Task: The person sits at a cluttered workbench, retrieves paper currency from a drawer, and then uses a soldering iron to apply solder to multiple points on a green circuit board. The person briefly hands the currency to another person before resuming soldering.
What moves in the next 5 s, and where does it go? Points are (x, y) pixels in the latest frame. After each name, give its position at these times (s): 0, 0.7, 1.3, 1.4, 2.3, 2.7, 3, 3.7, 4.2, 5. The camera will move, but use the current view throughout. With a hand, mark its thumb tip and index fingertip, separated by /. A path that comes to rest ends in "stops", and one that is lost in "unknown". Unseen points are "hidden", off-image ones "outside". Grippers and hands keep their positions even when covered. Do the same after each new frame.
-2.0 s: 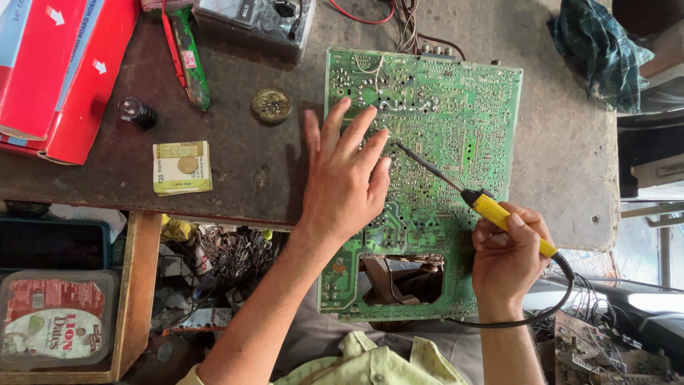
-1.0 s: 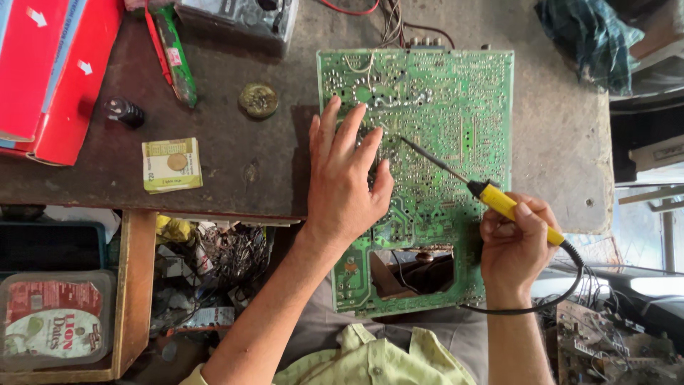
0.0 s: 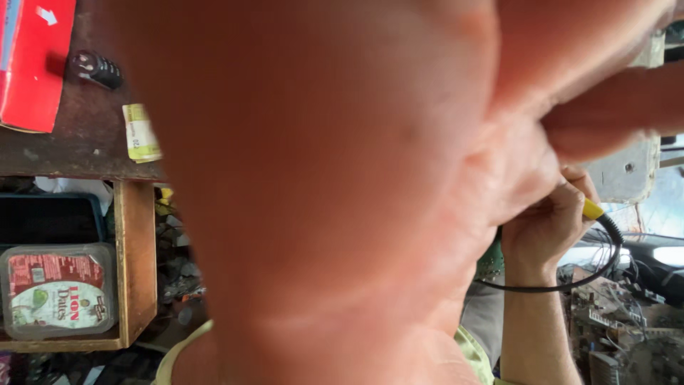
yellow-handled soldering iron: (589, 209) (594, 209) (509, 163) (509, 163) (512, 160) (513, 159) (515, 157) stops
green circuit board: (489, 262) (489, 262) (430, 142) (429, 142) (432, 143) stops
left hand: (510, 236)/(467, 126) (515, 302)/(444, 155) (427, 148)/(370, 58) (425, 149)/(365, 57) (429, 147)/(369, 56) (430, 145)/(371, 57) (420, 138)/(371, 55) stops
right hand: (558, 180)/(550, 185) (557, 178)/(550, 190) (548, 178)/(537, 168) (547, 178)/(536, 168) (550, 176)/(538, 166) (553, 174)/(541, 163) (554, 171)/(543, 162) (549, 170)/(536, 159) stops

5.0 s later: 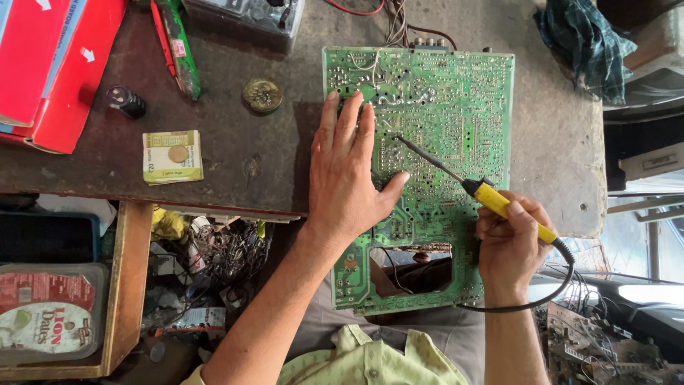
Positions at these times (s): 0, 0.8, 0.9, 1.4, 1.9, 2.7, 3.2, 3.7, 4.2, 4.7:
yellow-handled soldering iron: (485, 194) (488, 193) (486, 193) (507, 193) (493, 195) (478, 206) (478, 205) (478, 206) (478, 205) (547, 244)
green circuit board: (417, 179) (419, 178) (419, 178) (418, 177) (420, 177) (417, 177) (416, 176) (415, 177) (416, 176) (428, 159)
left hand: (403, 176)/(366, 106) (403, 176)/(366, 105) (402, 176)/(367, 105) (403, 176)/(367, 105) (403, 175)/(367, 104) (404, 175)/(366, 103) (403, 174)/(366, 103) (402, 176)/(365, 105) (402, 176)/(365, 107) (373, 227)/(323, 148)
right hand: (518, 209)/(506, 199) (517, 206)/(506, 196) (517, 207)/(505, 197) (539, 210)/(525, 201) (528, 211)/(515, 198) (506, 223)/(499, 216) (506, 221)/(499, 213) (506, 222)/(501, 215) (506, 222)/(499, 214) (575, 275)/(563, 266)

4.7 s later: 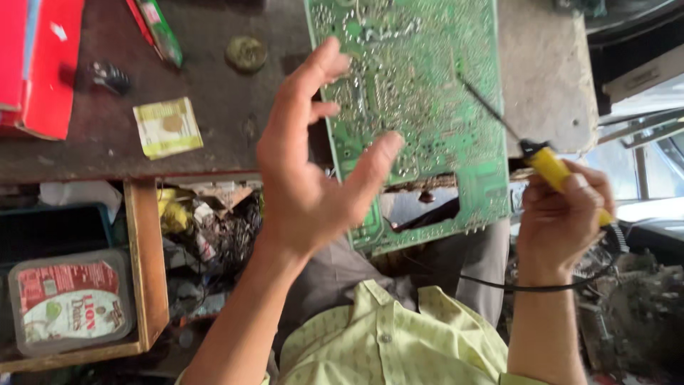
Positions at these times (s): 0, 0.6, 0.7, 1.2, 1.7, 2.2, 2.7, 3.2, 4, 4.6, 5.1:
yellow-handled soldering iron: (543, 161) hidden hidden hidden (535, 136) (503, 134) (493, 135) (483, 146) stops
left hand: (379, 157)/(320, 84) (409, 162)/(362, 111) (432, 152)/(383, 102) (445, 201)/(384, 146) (367, 80)/(300, 35) (375, 95)/(316, 33) (374, 96)/(319, 32) (373, 98)/(318, 34) stops
right hand: (571, 184)/(560, 179) (328, 134)/(323, 135) (347, 114)/(342, 115) (482, 157)/(472, 157) (574, 149)/(561, 149) (540, 140)/(529, 141) (526, 141)/(518, 144) (514, 153)/(509, 149) stops

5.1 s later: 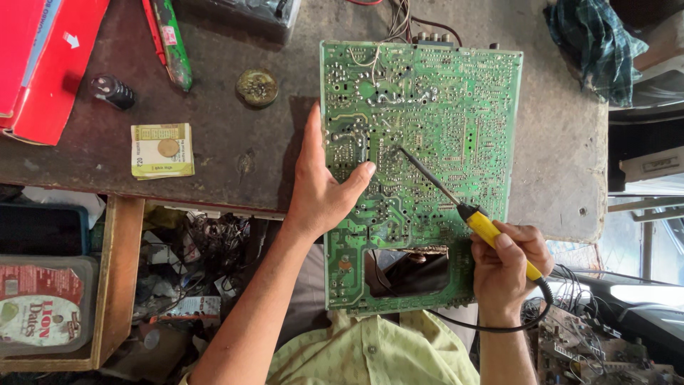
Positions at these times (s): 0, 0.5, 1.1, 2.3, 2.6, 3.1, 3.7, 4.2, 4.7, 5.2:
yellow-handled soldering iron: (478, 221) (478, 223) (478, 222) (475, 216) (529, 217) (603, 249) (616, 284) (553, 234) (582, 308) (492, 244)
small round flux tin: (256, 88) (256, 88) (256, 88) (256, 88) (256, 88) (253, 88) (403, 129) (531, 164) stops
left hand: (370, 165)/(321, 97) (370, 165)/(322, 98) (370, 166)/(322, 99) (369, 165)/(321, 99) (361, 160)/(307, 99) (270, 96)/(205, 22) (518, 184)/(572, 131) (432, 142)/(423, 82) (303, 134)/(275, 114) (305, 133)/(302, 162)
right hand: (506, 236)/(502, 232) (508, 238)/(503, 234) (506, 237)/(502, 233) (506, 234)/(499, 228) (561, 240)/(548, 236) (617, 276)/(615, 269) (629, 309)/(625, 305) (564, 248)/(567, 242) (594, 323)/(594, 323) (528, 262)/(523, 258)

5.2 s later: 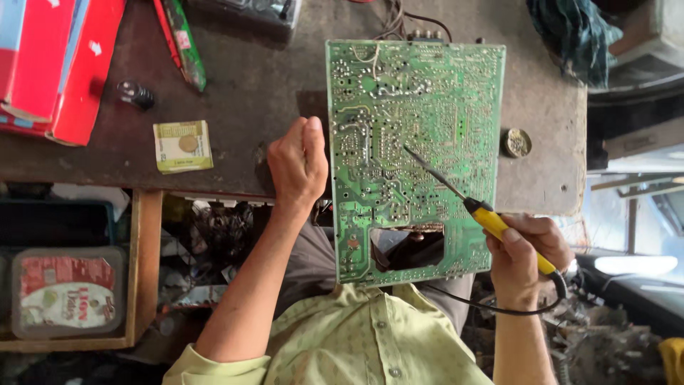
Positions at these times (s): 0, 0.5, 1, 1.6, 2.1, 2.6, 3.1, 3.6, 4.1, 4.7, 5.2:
yellow-handled soldering iron: (484, 217) (470, 183) (469, 186) (466, 183) (469, 183) (467, 185) (470, 185) (466, 185) (498, 180) (457, 181) (457, 182)
left hand: (311, 121)/(308, 149) (329, 129)/(321, 153) stops
right hand: (516, 231)/(512, 228) (502, 194)/(497, 190) (494, 195)/(494, 192) (491, 196)/(489, 190) (494, 197)/(493, 189) (493, 196)/(490, 188) (497, 196)/(493, 187) (494, 197)/(490, 189) (521, 195)/(517, 186) (483, 191)/(479, 183) (484, 192)/(476, 183)

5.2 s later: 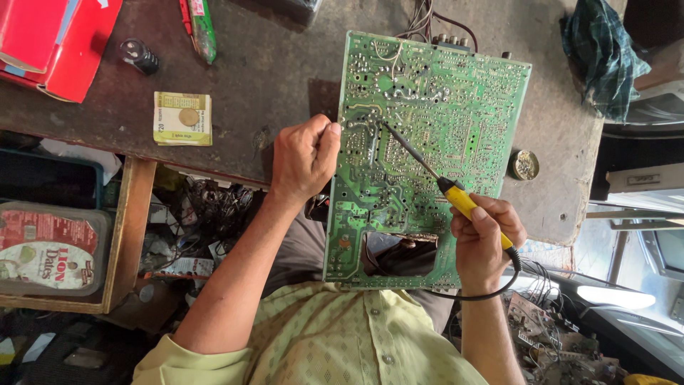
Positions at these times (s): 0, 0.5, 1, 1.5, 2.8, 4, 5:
yellow-handled soldering iron: (455, 196) (453, 198) (452, 198) (451, 200) (433, 207) (443, 216) (453, 202)
left hand: (335, 122)/(322, 146) (334, 123)/(321, 147) (338, 130)/(327, 146) (340, 138)/(324, 149) (340, 137)/(324, 149) (334, 126)/(325, 144) (340, 128)/(331, 143)
right hand: (481, 210)/(475, 200) (476, 213)/(471, 203) (476, 214)/(471, 204) (475, 216)/(470, 206) (453, 226)/(450, 220) (466, 235)/(468, 226) (481, 219)/(478, 208)

